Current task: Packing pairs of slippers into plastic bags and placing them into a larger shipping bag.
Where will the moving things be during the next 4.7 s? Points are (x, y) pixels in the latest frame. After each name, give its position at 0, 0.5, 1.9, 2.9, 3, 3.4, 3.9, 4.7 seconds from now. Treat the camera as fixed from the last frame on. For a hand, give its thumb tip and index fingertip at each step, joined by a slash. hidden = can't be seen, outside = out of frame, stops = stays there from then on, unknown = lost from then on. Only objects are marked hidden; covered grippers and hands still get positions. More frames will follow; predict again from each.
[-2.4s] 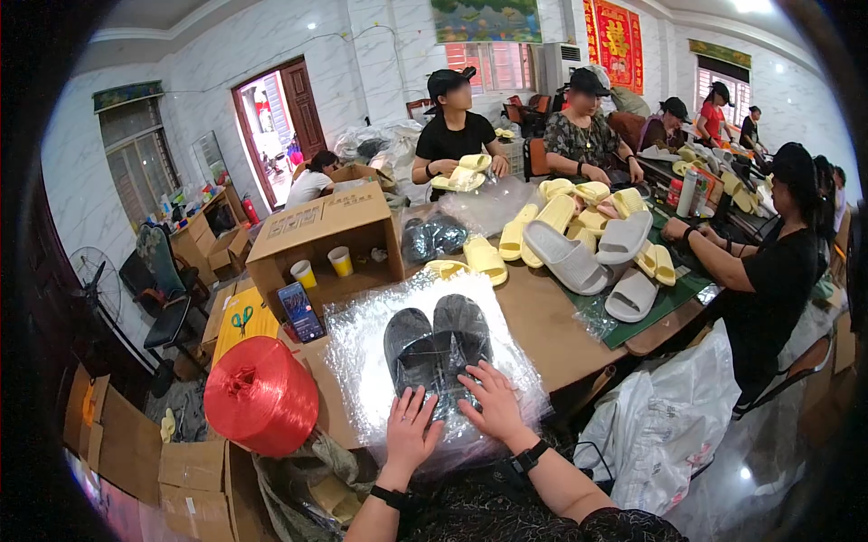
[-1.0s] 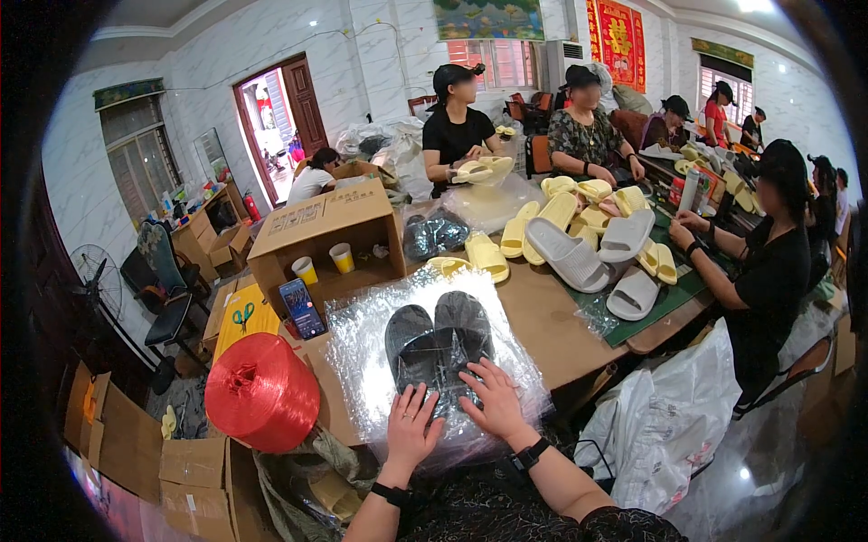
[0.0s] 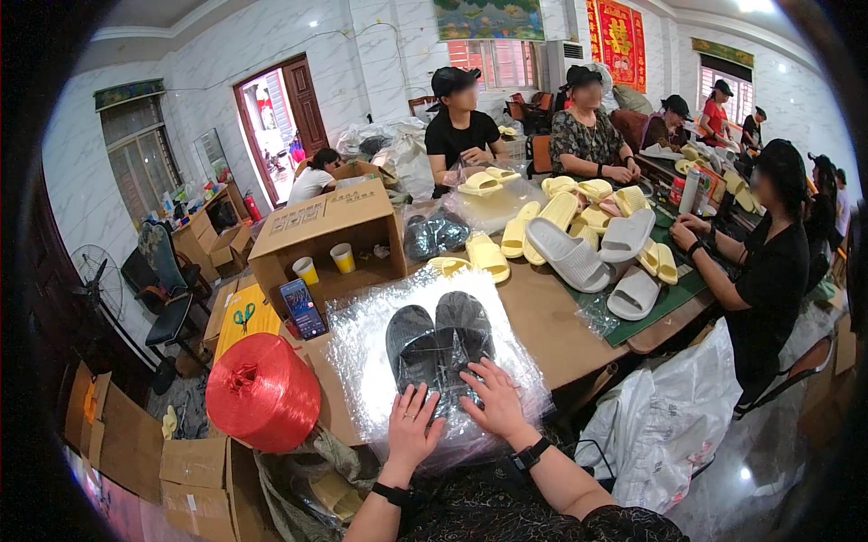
right hand: (463, 400)/(464, 376) (463, 400)/(465, 375) (462, 401)/(465, 376) (461, 399)/(464, 375) (461, 400)/(464, 376) (465, 395)/(468, 371) (481, 388)/(492, 357) (480, 399)/(489, 375)

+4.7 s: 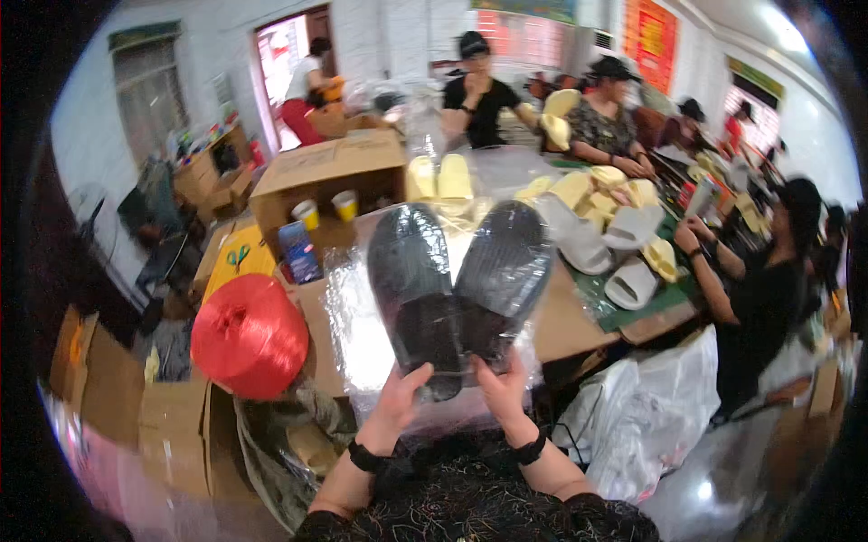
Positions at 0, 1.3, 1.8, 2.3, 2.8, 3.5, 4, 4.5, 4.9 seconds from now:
pair of light gray slippers: (631, 285) (631, 285) (631, 285) (631, 285) (635, 283) (596, 273) (592, 185) (463, 276) (461, 275)
left hand: (431, 365)/(431, 339) (328, 441)/(315, 431) (315, 432)/(304, 438) (418, 356)/(417, 335) (426, 373)/(422, 352) (427, 372)/(422, 350) (428, 370)/(423, 349) (430, 371)/(423, 348) (435, 370)/(430, 348)
right hand: (477, 360)/(488, 337) (474, 378)/(472, 375) (496, 376)/(494, 370) (601, 275)/(603, 269) (630, 270)/(644, 270) (540, 275)/(563, 262) (538, 251)/(549, 222) (507, 232)/(528, 251) (486, 221)/(500, 234)

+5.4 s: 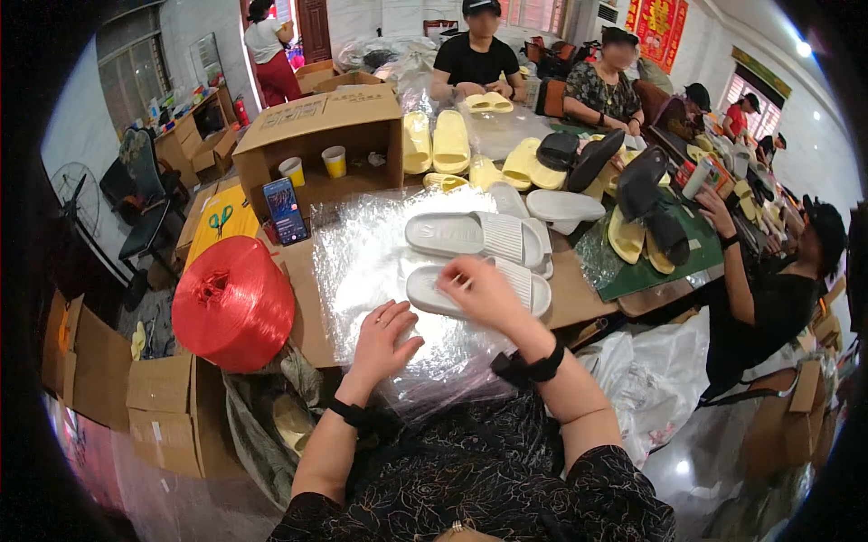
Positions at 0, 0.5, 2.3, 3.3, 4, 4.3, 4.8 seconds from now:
pair of light gray slippers: (477, 264) (488, 258) (433, 303) (431, 301) (439, 292) (476, 298) (519, 326)
left hand: (420, 342)/(414, 319) (421, 340)/(413, 317) (413, 346)/(414, 321) (409, 345)/(414, 322) (416, 352)/(417, 318) (428, 367)/(416, 313) (429, 350)/(424, 318)
right hand: (435, 290)/(445, 280) (430, 270)/(481, 240) (435, 291)/(452, 271) (429, 313)/(446, 292) (436, 283)/(452, 285) (481, 293)/(497, 300) (525, 328)/(536, 330)

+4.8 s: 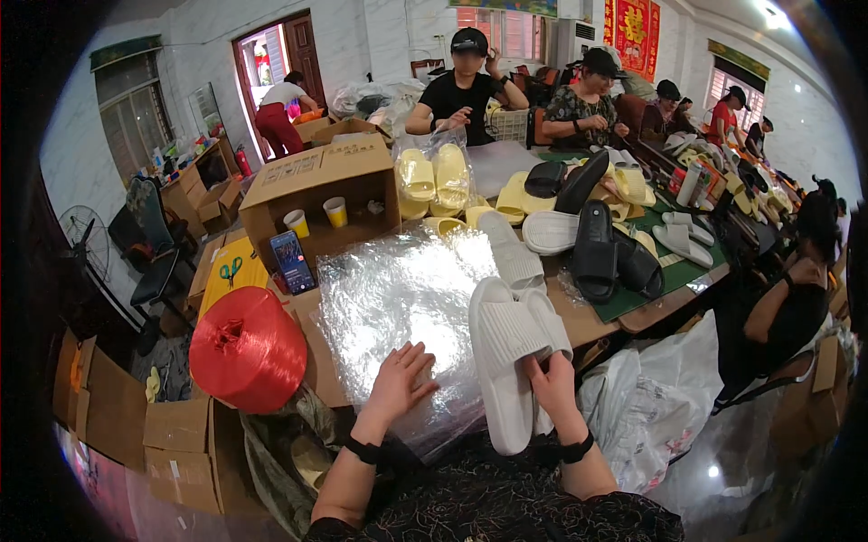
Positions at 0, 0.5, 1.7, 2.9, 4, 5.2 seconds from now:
pair of light gray slippers: (518, 355) (504, 371) (499, 375) (497, 375) (483, 384) (428, 310)
clear plastic bag: (414, 328) (414, 328) (414, 328) (413, 328) (417, 328) (392, 338)
left hand: (437, 385)/(430, 356) (437, 387)/(428, 356) (432, 385)/(431, 358) (433, 382)/(430, 361) (442, 366)/(449, 359) (402, 377)/(411, 362)
right hand: (526, 356)/(538, 358) (514, 371)/(526, 362) (509, 374)/(521, 364) (508, 376)/(519, 364) (474, 392)/(491, 383) (424, 318)/(440, 298)

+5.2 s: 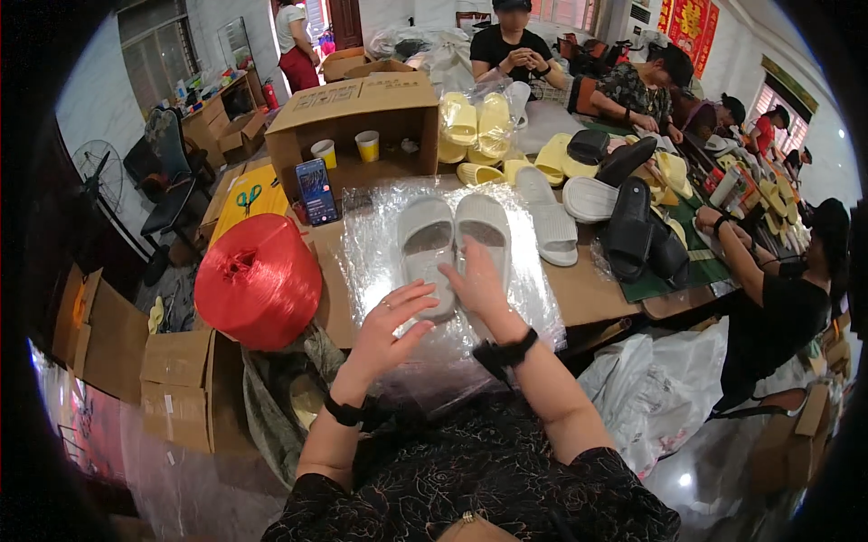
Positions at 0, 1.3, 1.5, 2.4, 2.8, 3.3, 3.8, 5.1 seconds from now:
pair of light gray slippers: (454, 255) (458, 263) (458, 263) (458, 263) (458, 259) (460, 263) (449, 228) (357, 309)
clear plastic bag: (448, 278) (453, 282) (456, 279) (459, 269) (455, 269) (458, 267) (448, 231) (363, 309)
left hand: (421, 322)/(433, 307) (397, 302)/(392, 295) (399, 303)/(386, 288) (440, 330)/(444, 301) (424, 318)/(412, 290) (424, 314)/(403, 293) (413, 311)/(393, 283) (313, 374)/(308, 337)
right hand: (450, 262)/(468, 244) (539, 288)/(537, 300) (533, 290)/(538, 299) (485, 298)/(492, 287) (490, 293)/(514, 276) (498, 291)/(506, 283) (503, 290)/(517, 270) (468, 345)/(481, 303)

